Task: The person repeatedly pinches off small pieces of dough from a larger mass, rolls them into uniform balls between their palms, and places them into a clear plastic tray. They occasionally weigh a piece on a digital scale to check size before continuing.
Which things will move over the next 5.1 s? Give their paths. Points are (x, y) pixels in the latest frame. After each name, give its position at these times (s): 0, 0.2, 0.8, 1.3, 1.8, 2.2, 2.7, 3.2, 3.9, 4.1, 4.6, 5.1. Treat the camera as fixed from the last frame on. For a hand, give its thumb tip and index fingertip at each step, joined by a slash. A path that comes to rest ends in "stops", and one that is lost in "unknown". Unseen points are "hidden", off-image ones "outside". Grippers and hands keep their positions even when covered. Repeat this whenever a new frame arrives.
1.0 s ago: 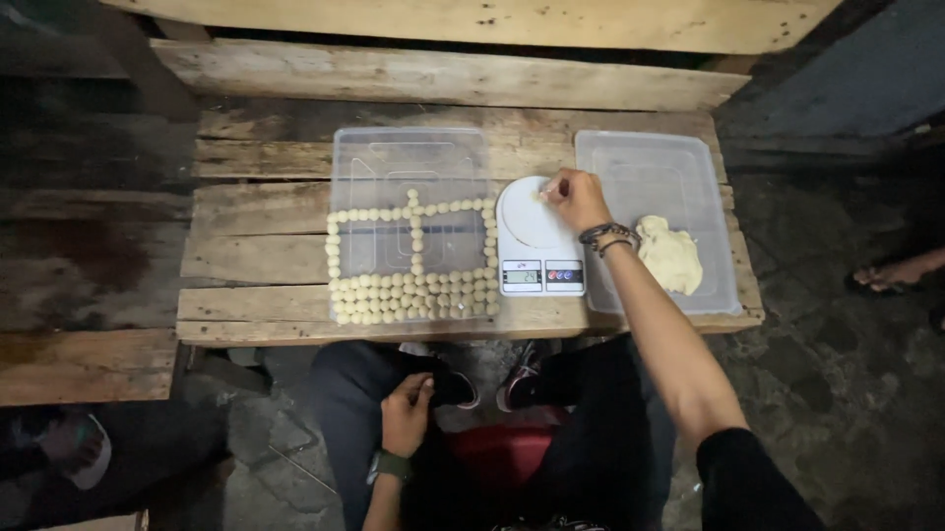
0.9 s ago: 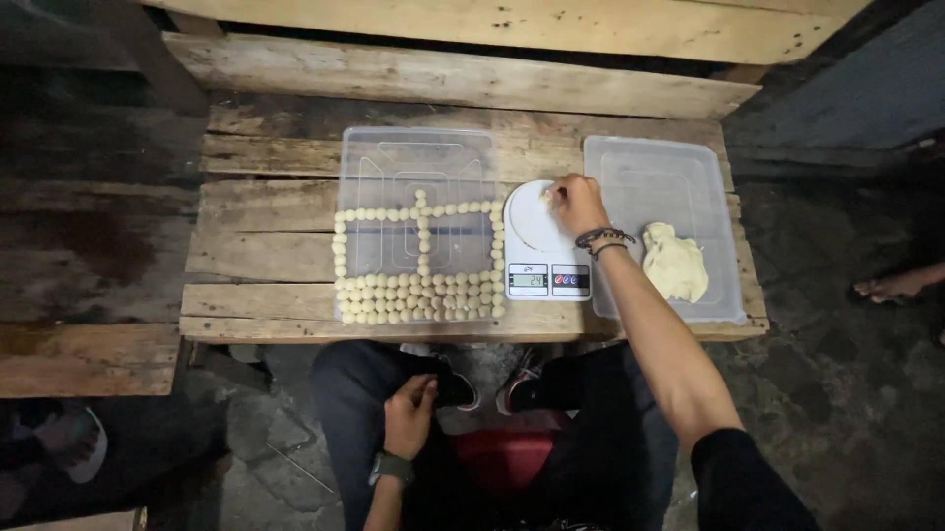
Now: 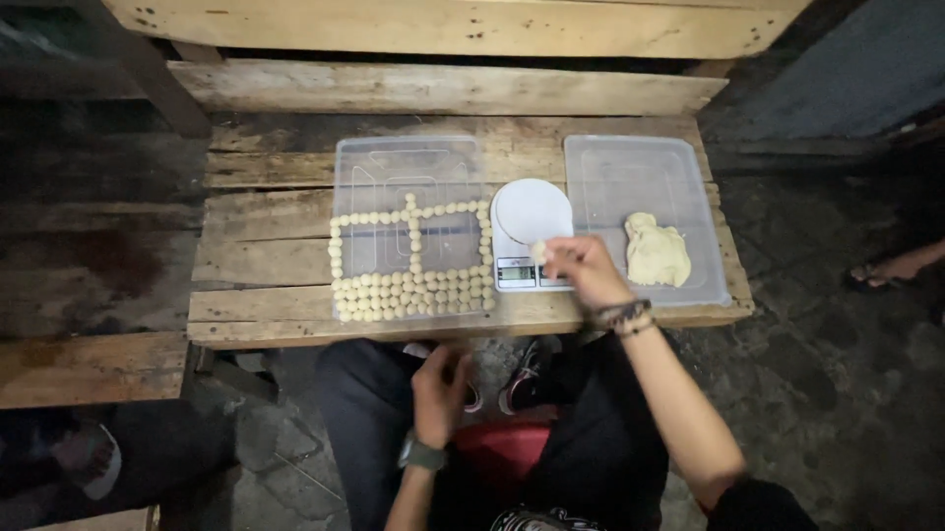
small pale dough piece: (540, 252) (523, 326) (527, 354) (516, 351) (535, 352) (513, 359) (518, 369) (537, 392) hidden hidden hidden hidden
left hand: (470, 356)/(471, 350) (527, 338)/(523, 318) (515, 350)/(533, 353) (508, 346)/(506, 341) (513, 362)/(521, 334) (504, 350)/(503, 335) (514, 363)/(520, 352) (528, 367)/(536, 340) (436, 359)/(510, 315) (453, 352)/(517, 321) (441, 450)/(444, 365) (415, 366)/(492, 317)
right hand: (541, 253)/(535, 260) (525, 321)/(520, 319) (529, 354)/(521, 344) (529, 354)/(524, 327) (532, 347)/(527, 340) (536, 356)/(520, 344) (547, 329)/(513, 309) (546, 352)/(533, 300) outside/(430, 438) (487, 454)/(478, 347) (448, 486)/(428, 412) (472, 484)/(447, 400)

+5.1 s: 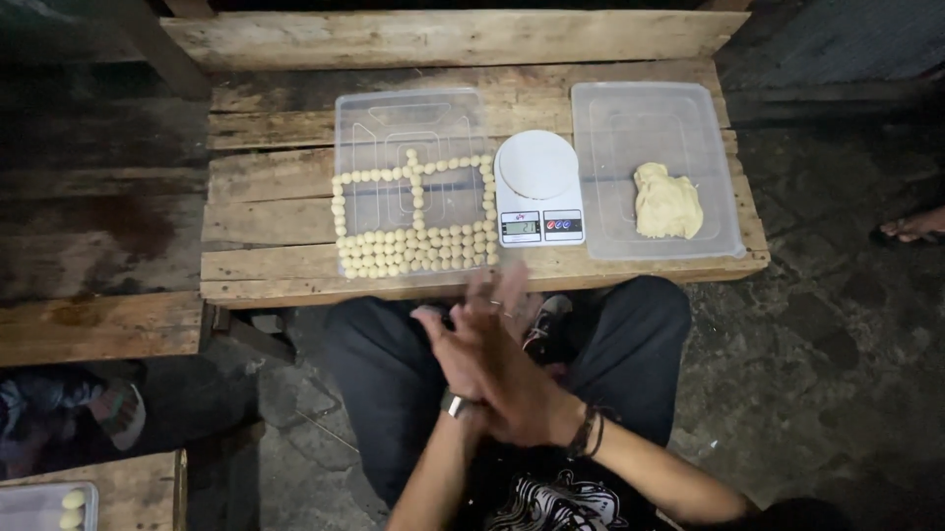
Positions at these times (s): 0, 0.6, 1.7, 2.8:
small pale dough piece: hidden (555, 200) hidden (537, 169)
left hand: (417, 315)/(492, 266) (449, 311)/(453, 311) (448, 341)/(452, 342) (449, 341)/(454, 342)
right hand: (467, 418)/(443, 340) (539, 204)/(534, 202) (513, 126)/(508, 127) (545, 144)/(554, 150)

